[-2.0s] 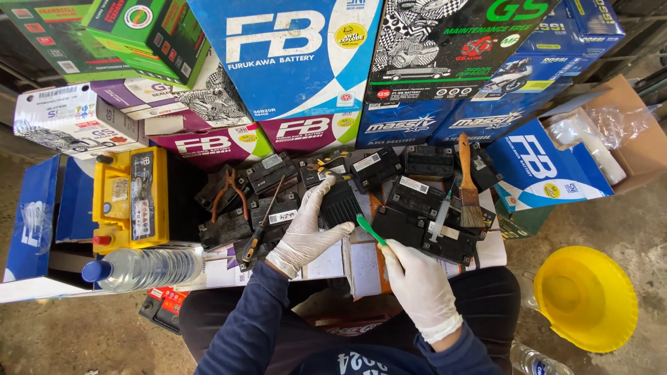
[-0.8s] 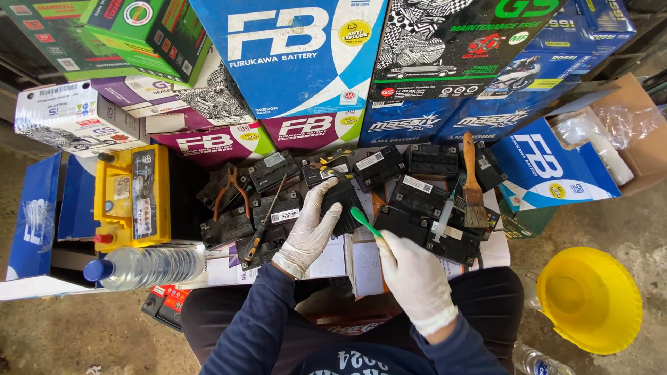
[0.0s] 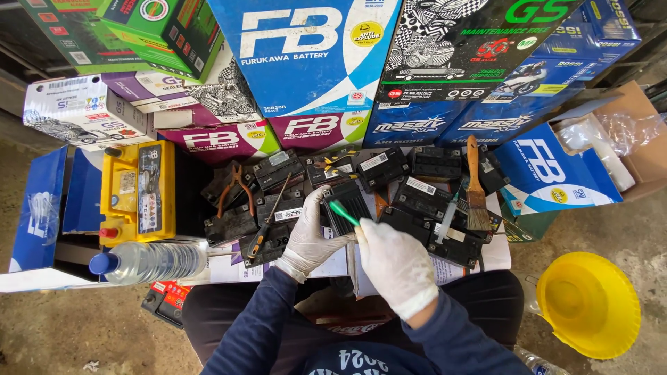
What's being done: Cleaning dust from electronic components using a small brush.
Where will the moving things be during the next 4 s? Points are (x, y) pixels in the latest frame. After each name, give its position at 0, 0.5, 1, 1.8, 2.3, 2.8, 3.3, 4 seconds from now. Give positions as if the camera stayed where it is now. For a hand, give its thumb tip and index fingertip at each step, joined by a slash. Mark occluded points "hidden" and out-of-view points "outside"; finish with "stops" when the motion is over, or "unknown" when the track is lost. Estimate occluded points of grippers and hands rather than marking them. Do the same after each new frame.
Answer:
green toothbrush: (349, 218) (349, 226) (355, 243) (342, 214) (357, 244) (367, 244) (373, 240) (368, 233)
right hand: (356, 230)/(363, 233) (355, 239)/(363, 243) (364, 258)/(371, 259) (348, 226)/(358, 235) (368, 258)/(372, 254) (378, 261)/(387, 266) (390, 250)/(384, 239) (393, 255)/(377, 231)

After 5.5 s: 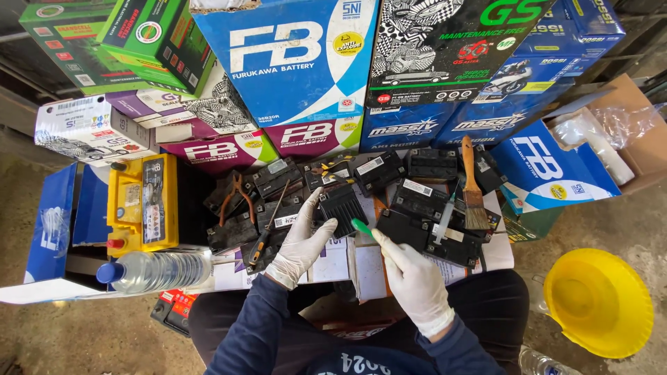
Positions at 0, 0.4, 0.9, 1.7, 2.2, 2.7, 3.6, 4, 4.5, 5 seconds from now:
green toothbrush: (369, 232) (367, 243) (355, 232) (355, 243) (360, 231) (353, 231) (366, 243) (353, 215) (364, 241) (356, 224)
right hand: (386, 253)/(376, 231) (383, 269)/(373, 244) (370, 256)/(358, 230) (375, 264)/(364, 244) (379, 252)/(367, 233) (373, 253)/(359, 231) (385, 270)/(379, 249) (367, 237)/(360, 212) (380, 268)/(370, 238) (367, 249)/(361, 222)

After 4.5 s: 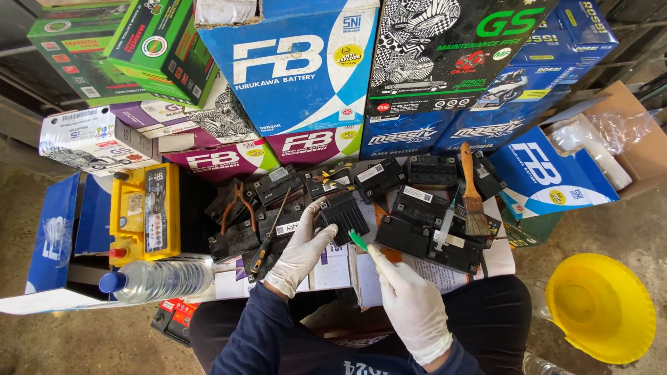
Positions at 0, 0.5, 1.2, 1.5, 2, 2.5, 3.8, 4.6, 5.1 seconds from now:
green toothbrush: (366, 247) (357, 230) (357, 228) (363, 239) (355, 230) (352, 218) (360, 232) (352, 215) (357, 225)
right hand: (382, 274)/(372, 244) (369, 255)/(363, 228) (370, 253)/(362, 225) (376, 264)/(368, 238) (369, 255)/(362, 229) (365, 240)/(356, 215) (373, 255)/(366, 230) (366, 237)/(357, 212) (371, 247)/(361, 223)

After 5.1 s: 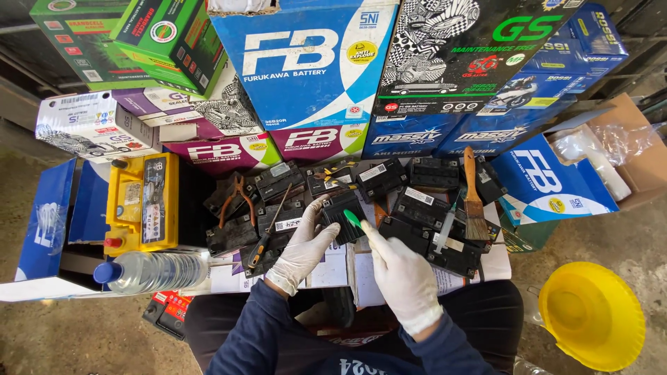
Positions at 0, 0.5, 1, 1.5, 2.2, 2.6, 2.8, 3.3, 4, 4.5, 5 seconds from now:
green toothbrush: (360, 225) (365, 240) (357, 224) (353, 212) (355, 214) (367, 243) (357, 219) (365, 241) (368, 239) (372, 243) (361, 213)
right hand: (373, 248)/(364, 223) (380, 267)/(371, 241) (369, 248)/(362, 221) (367, 234)/(357, 208) (369, 235)/(359, 210) (383, 267)/(373, 241) (371, 241)/(361, 216) (378, 266)/(370, 240) (380, 262)/(372, 237) (385, 269)/(377, 243) (374, 235)/(365, 209)

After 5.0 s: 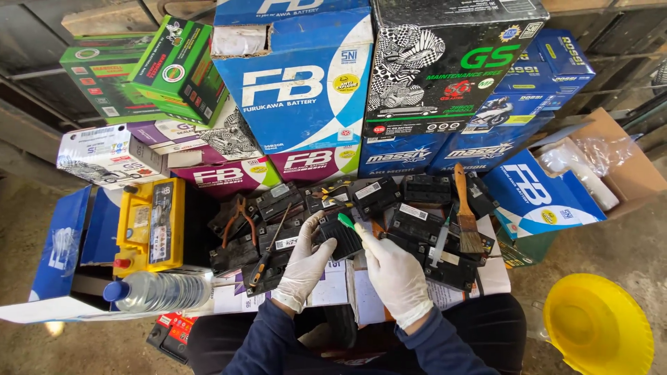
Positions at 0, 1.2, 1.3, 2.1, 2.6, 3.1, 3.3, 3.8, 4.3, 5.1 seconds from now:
green toothbrush: (353, 227) (358, 236) (355, 230) (355, 236) (348, 222) (358, 236) (353, 220) (366, 242) (373, 257) (375, 255)
right hand: (367, 248)/(357, 223) (370, 257)/(364, 232) (369, 251)/(360, 227) (367, 259)/(359, 234) (364, 244)/(352, 218) (369, 258)/(364, 232) (365, 241)/(357, 218) (377, 265)/(372, 239) (387, 283)/(378, 257) (390, 279)/(381, 254)

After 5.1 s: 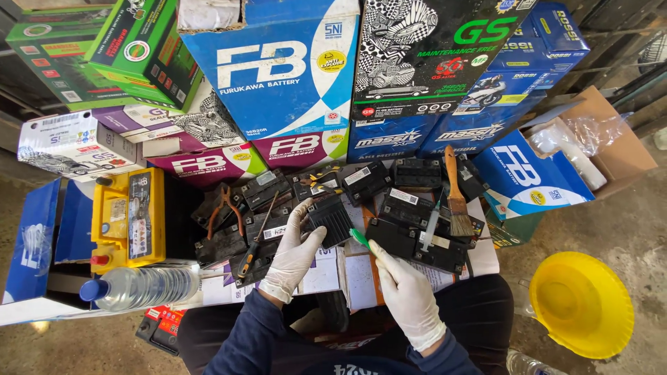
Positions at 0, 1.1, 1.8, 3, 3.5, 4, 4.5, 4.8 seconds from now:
green toothbrush: (367, 244) (339, 222) (339, 228) (343, 236) (352, 250) (347, 247) (339, 231) (350, 244)
left hand: (322, 229)/(313, 200) (321, 231)/(306, 198) (341, 246)/(308, 202) stops
right hand: (383, 267)/(373, 242) (353, 244)/(342, 219) (351, 250)/(342, 224) (363, 269)/(347, 237) (365, 285)/(357, 253) (362, 282)/(351, 248) (356, 264)/(344, 233) (369, 274)/(355, 244)

